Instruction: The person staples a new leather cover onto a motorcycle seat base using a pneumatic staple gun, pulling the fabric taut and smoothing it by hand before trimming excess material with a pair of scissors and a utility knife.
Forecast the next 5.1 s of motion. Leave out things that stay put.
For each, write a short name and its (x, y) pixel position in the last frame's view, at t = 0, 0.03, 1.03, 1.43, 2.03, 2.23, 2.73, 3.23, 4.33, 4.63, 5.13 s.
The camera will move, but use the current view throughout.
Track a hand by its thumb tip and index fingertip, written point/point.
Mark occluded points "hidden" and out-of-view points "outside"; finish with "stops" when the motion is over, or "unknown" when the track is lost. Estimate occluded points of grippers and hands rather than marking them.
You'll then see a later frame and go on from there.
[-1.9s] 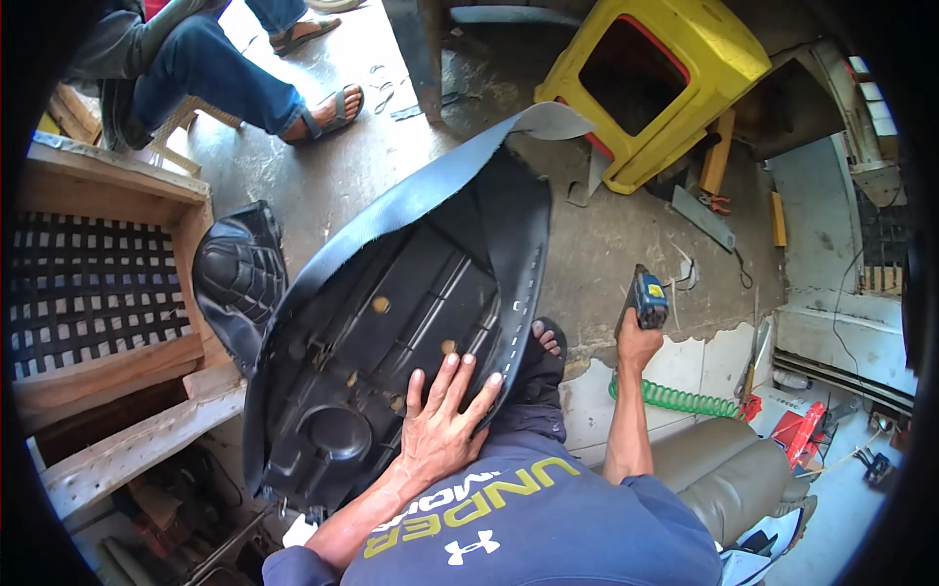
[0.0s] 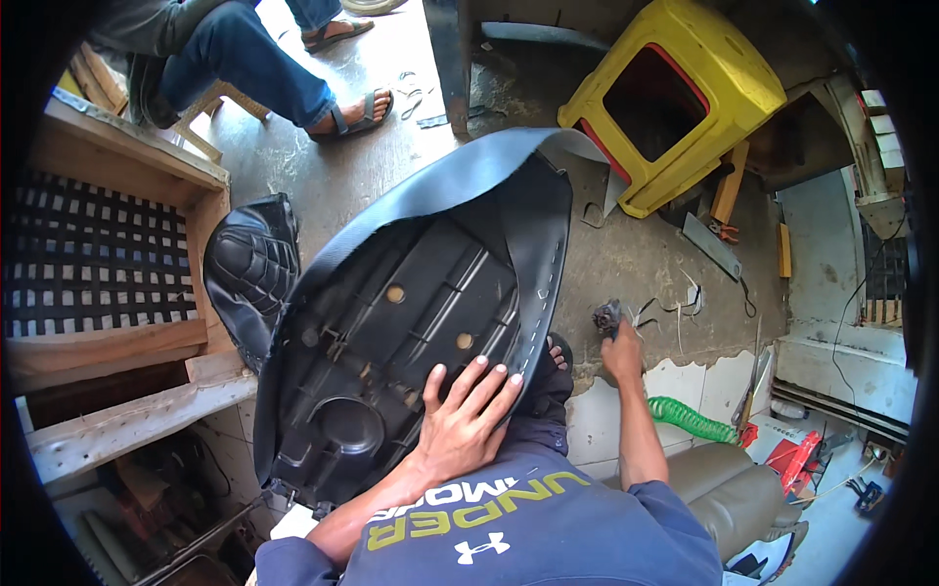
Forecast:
black motorcycle seat with leather cover: (415, 330) (416, 328) (333, 215) (416, 361) (451, 352) (444, 327) (484, 384) (495, 364) (460, 355) (460, 348) (454, 311)
blue pneumatic staple gun: (609, 321) (609, 320) hidden hidden (622, 355) stops
left hand: (502, 422)/(515, 382) (500, 423)/(514, 384) (132, 285)/(158, 238) (300, 403)/(297, 387) (305, 437)/(309, 415) (360, 457)/(364, 449) (487, 146)/(502, 199) (610, 195)/(587, 261) (507, 195)/(512, 234) (509, 203)/(515, 237) (626, 307)/(607, 297)
right hand: (610, 338)/(623, 313) (607, 340)/(623, 317) (592, 220)/(554, 253) (532, 250)/(533, 243) (693, 270)/(650, 272) (706, 202)/(649, 195) (683, 241)/(661, 225) (675, 264)/(648, 231) (615, 237)/(604, 223) (596, 304)/(558, 274) (557, 287)/(561, 264)

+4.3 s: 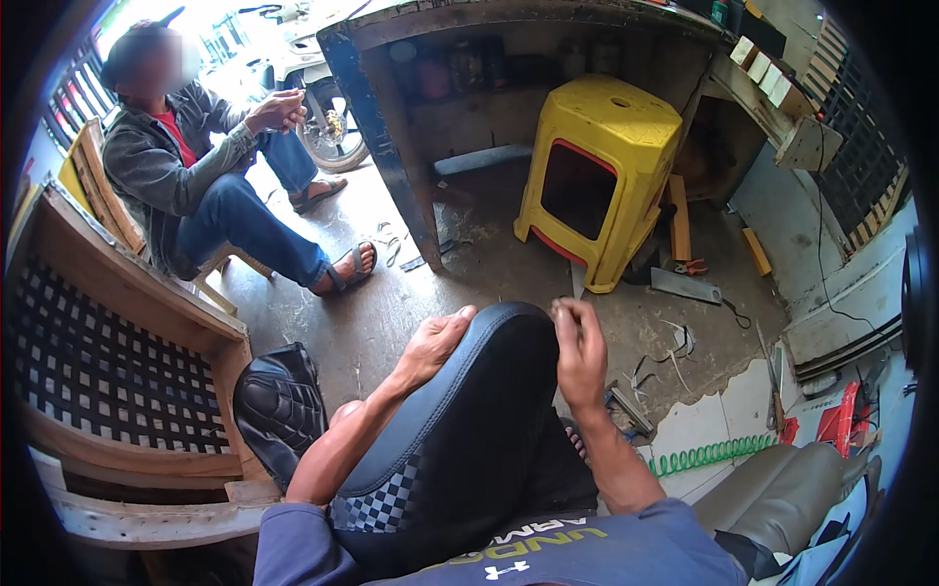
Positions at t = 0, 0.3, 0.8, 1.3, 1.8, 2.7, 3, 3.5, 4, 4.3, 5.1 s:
black motorcycle seat with leather cover: (462, 439) (462, 435) (451, 408) (452, 405) (455, 406) (455, 405) (453, 408) (450, 407) (450, 410) (452, 408) (445, 415)
blue pneumatic staple gun: (628, 415) (628, 415) (628, 415) (607, 399) (603, 425) (609, 405) (621, 388) (624, 360) (618, 345) (630, 322) (612, 314)
left hand: (467, 308)/(482, 338) (468, 314)/(480, 338) (586, 363)/(567, 361) (558, 388)/(555, 377) (558, 387)/(553, 380) (557, 391)/(559, 381) (558, 394)/(558, 386) (556, 397)/(559, 387) (556, 400)/(558, 392) (561, 403)/(560, 395) (568, 411)/(566, 404)
right hand: (558, 313)/(550, 306) (570, 374)/(536, 361) (542, 374)/(541, 354) (604, 424)/(616, 412) (597, 455)/(597, 414) (606, 443)/(608, 409) (618, 429)/(614, 395) (624, 409)/(620, 387) (633, 383)/(626, 372) (642, 370)/(629, 358) (645, 356)/(630, 348)

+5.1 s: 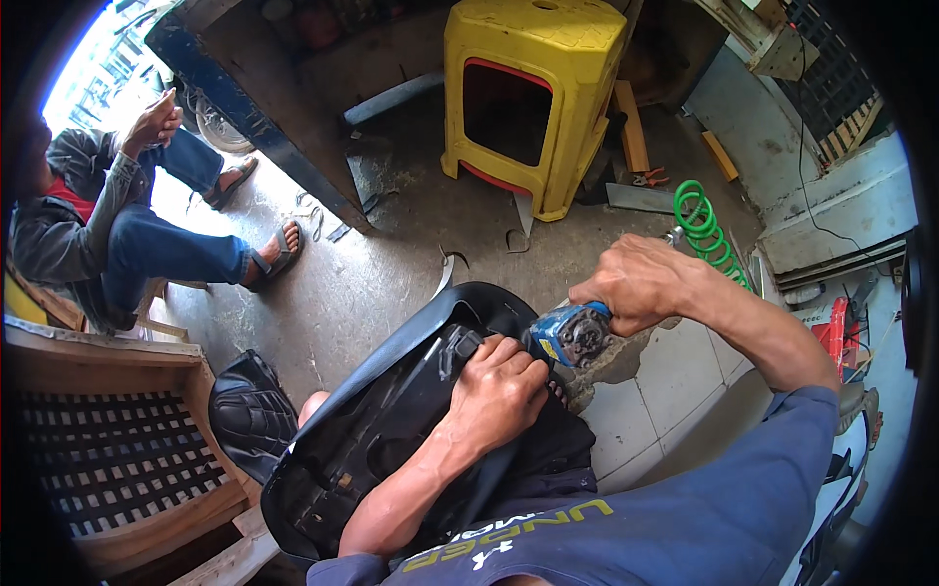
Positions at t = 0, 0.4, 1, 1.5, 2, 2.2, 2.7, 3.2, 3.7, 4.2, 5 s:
black motorcycle seat with leather cover: (399, 422) (396, 423) (395, 422) (400, 414) (393, 420) (394, 415) (412, 401) (434, 401) (442, 408) (514, 336) (431, 392)
blue pneumatic staple gun: (569, 334) (562, 330) (585, 322) (587, 355) (542, 359) (556, 353) (620, 344) (617, 357) (632, 357) stops
orange-handled pliers: (650, 177) (650, 177) (650, 177) (650, 177) (650, 177) (650, 177) (650, 177) (650, 177) (650, 177) (650, 177) (585, 328)
left hand: (536, 387)/(531, 383) (538, 390)/(533, 385) (522, 385)/(531, 361) (523, 379)/(523, 354) (524, 375)/(514, 355) (515, 372)/(513, 348) (524, 365)/(529, 344) (529, 355)/(536, 345) (511, 367)/(513, 339) (564, 393)/(580, 368) (512, 354)/(511, 332)
right hand: (618, 311)/(598, 302) (612, 302)/(592, 294) (606, 341)/(590, 318) (612, 361)/(588, 341) (597, 356)/(585, 342) (599, 358)/(592, 343) (610, 371)/(621, 340) (600, 368)/(612, 348) (635, 292)/(637, 289) (669, 198)/(668, 181) (600, 358)/(598, 338)

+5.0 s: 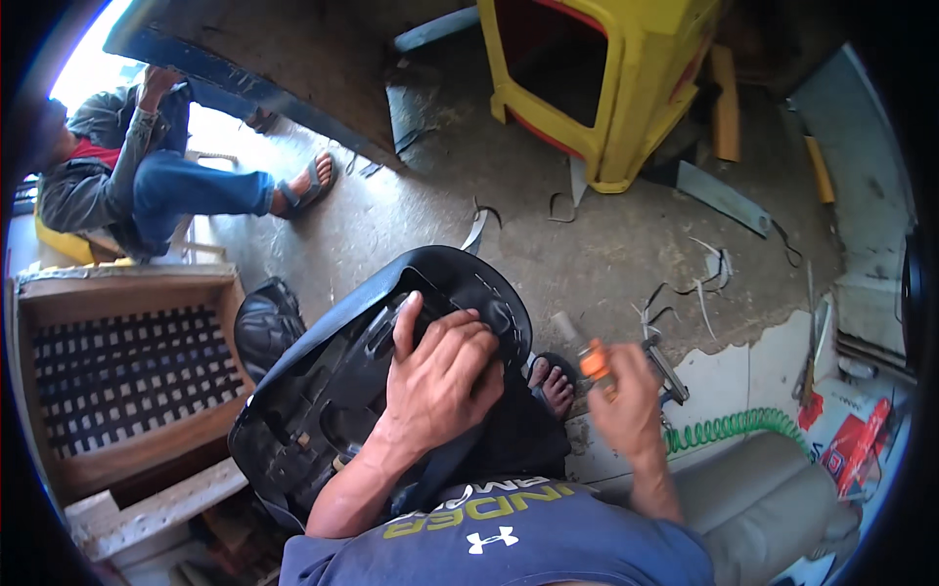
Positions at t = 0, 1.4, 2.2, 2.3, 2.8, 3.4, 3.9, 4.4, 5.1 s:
black motorcycle seat with leather cover: (381, 393) (340, 407) (341, 405) (340, 407) (340, 417) (369, 402) (269, 365) (158, 370) (362, 408)
orange-handled pliers: (590, 356) (513, 364) (501, 366) (508, 366) (599, 328) (569, 394) (569, 394) (569, 394) hidden
left hand: (489, 366)/(489, 346) (466, 354)/(461, 325) (465, 352)/(461, 327) (464, 354)/(460, 328) (455, 415)/(436, 384) (454, 486)/(427, 464) (251, 483)/(236, 467) (112, 440)/(109, 418) (308, 458)/(314, 430)
right hand: (606, 384)/(611, 360) (532, 391)/(543, 373) (518, 386)/(537, 376) (505, 392)/(528, 383) (584, 345)/(602, 344) (472, 287)/(453, 260) (474, 234)/(441, 228) (360, 360)/(359, 325) (444, 310)/(461, 302)

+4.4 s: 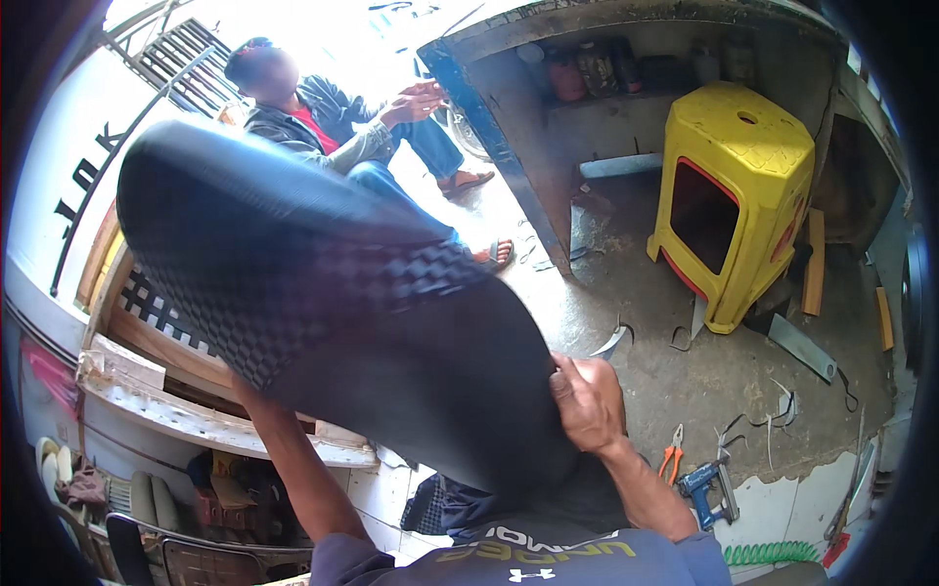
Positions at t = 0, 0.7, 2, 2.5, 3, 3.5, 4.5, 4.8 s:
black motorcycle seat with leather cover: (359, 308) (485, 436) (510, 455) (490, 448) (514, 447) (521, 461) (522, 447) (509, 441)
left hand: (238, 332)/(241, 317) (393, 465)/(414, 446) (518, 405)/(503, 388) (509, 373)/(499, 365) (527, 378)/(515, 365) (534, 427)/(527, 396) (575, 381)/(550, 392) (580, 370)/(562, 378)
right hand: (551, 370)/(542, 356) (600, 370)/(604, 375) (528, 396)/(538, 406) (522, 384)/(536, 388) (534, 377)/(548, 397) (546, 398)/(552, 419) (521, 508)/(534, 467) (514, 446)/(568, 387)

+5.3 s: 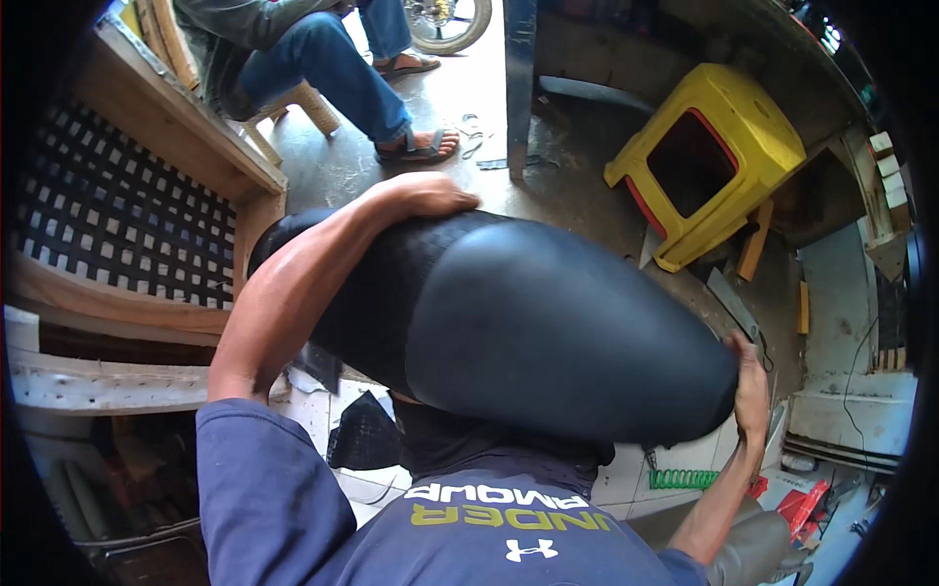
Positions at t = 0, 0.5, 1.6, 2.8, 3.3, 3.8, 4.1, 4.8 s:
black motorcycle seat with leather cover: (499, 322) (435, 300) (448, 278) (451, 274) (486, 278) (472, 271) (469, 268) (566, 274)
left hand: (475, 207)/(469, 207) (343, 296)/(371, 303) (350, 313)/(381, 313) (365, 313)/(402, 323) (372, 344)/(392, 336) (365, 335)/(391, 335) (362, 334)/(383, 344) (586, 393)/(598, 362)
right hand: (741, 332)/(730, 322) (429, 237)/(441, 180) (375, 398)/(388, 328) (399, 383)/(388, 324) (386, 358)/(404, 340) (346, 278)/(346, 258) (390, 436)/(375, 401) (637, 397)/(655, 378)

